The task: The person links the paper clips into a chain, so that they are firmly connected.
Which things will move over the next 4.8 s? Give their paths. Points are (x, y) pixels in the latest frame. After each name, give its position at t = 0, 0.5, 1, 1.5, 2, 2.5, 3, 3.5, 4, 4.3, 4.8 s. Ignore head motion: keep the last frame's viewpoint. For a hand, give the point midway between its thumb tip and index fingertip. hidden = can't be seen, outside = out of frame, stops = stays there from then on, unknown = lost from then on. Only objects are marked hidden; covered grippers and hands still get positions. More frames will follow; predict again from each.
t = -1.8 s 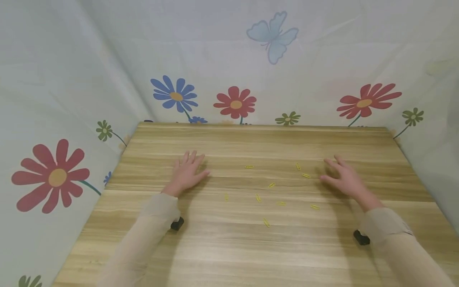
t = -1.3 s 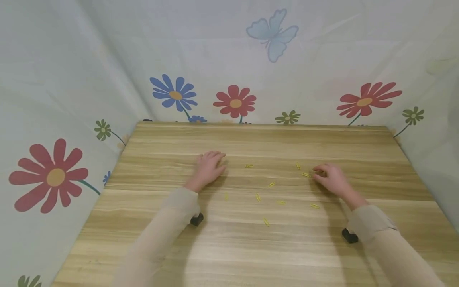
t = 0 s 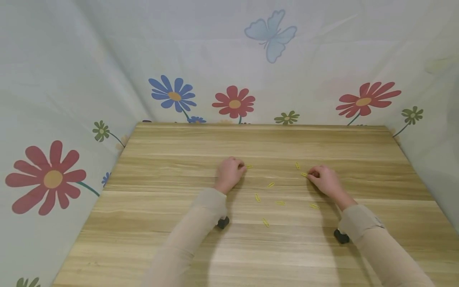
yellow paper clip: (248, 167) (248, 167) (248, 167) (248, 167) (250, 167) (250, 168) (250, 167) (248, 165) (251, 163) (253, 163) (261, 164)
yellow paper clip: (305, 175) (305, 175) (305, 175) (305, 175) (305, 175) (305, 175) (305, 174) (307, 172) (303, 170) (298, 168) (290, 168)
left hand: (240, 166) (241, 166) (241, 167) (241, 166) (243, 166) (244, 167) (243, 168) (240, 166) (243, 164) (246, 164) (254, 165)
right hand: (302, 174) (302, 175) (302, 175) (302, 175) (302, 175) (302, 175) (303, 176) (304, 174) (299, 171) (294, 170) (287, 170)

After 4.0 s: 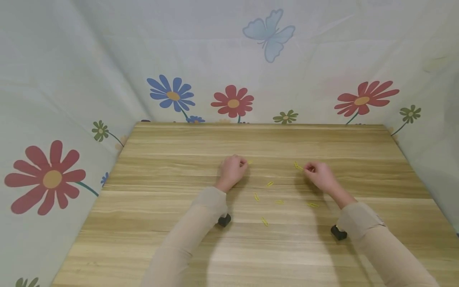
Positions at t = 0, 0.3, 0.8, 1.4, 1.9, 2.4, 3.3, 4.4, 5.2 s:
yellow paper clip: (250, 163) (252, 162) (260, 163) (271, 167) (275, 169) (275, 170) (273, 171) (270, 174) (269, 177)
yellow paper clip: (302, 169) (297, 167) (289, 168) (284, 167) (280, 168) (279, 171) (278, 172) (276, 174) (276, 177)
left hand: (242, 163) (245, 163) (253, 165) (262, 168) (267, 171) (267, 172) (263, 172) (263, 174) (268, 179)
right hand: (298, 170) (293, 169) (286, 169) (282, 169) (278, 170) (275, 171) (277, 173) (274, 176) (274, 178)

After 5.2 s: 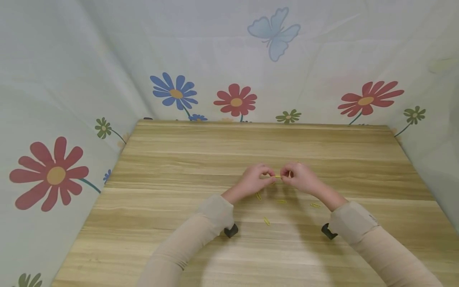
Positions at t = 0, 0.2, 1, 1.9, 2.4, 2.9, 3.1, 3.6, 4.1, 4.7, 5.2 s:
yellow paper clip: (271, 176) (271, 177) (260, 174) (259, 176) (258, 176) (257, 175) (257, 175) (256, 175) (256, 175) (257, 175) hidden
yellow paper clip: (278, 176) (278, 177) (266, 174) stops
yellow paper clip: (273, 183) (273, 183) (273, 183) (273, 183) (272, 184) (271, 185) (270, 185) (271, 185) (268, 185) (271, 175) (268, 173)
left hand: (270, 178) (269, 177) (258, 174) stops
right hand: (276, 177) (275, 177) (268, 182) (268, 183) (270, 184) (265, 180) (263, 181) (264, 182) (266, 185) (269, 177) (266, 174)

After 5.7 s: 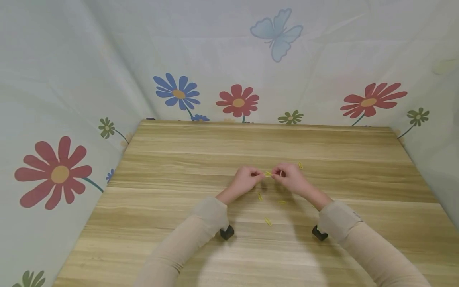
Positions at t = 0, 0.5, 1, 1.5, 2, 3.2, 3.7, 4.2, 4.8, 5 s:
right hand: (267, 175) (266, 176) (267, 176) (270, 176) (271, 175) (270, 177) (280, 171) (299, 164) (295, 161) (294, 162)

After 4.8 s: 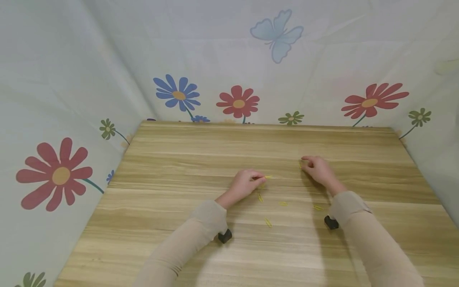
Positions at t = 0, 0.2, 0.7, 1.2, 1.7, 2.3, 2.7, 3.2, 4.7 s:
yellow paper clip: (302, 167) (302, 166) (302, 167) (303, 172) (300, 171) (289, 173) (282, 178) (277, 181) (274, 184)
right hand: (296, 162) (295, 163) (296, 165) (299, 168) (295, 167) (285, 169) (278, 173) (274, 175) (272, 179)

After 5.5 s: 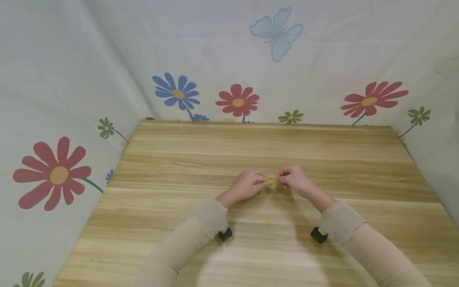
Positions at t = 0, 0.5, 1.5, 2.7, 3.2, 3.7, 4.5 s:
yellow paper clip: (273, 184) (274, 185) (274, 188) (272, 179) (273, 177) stops

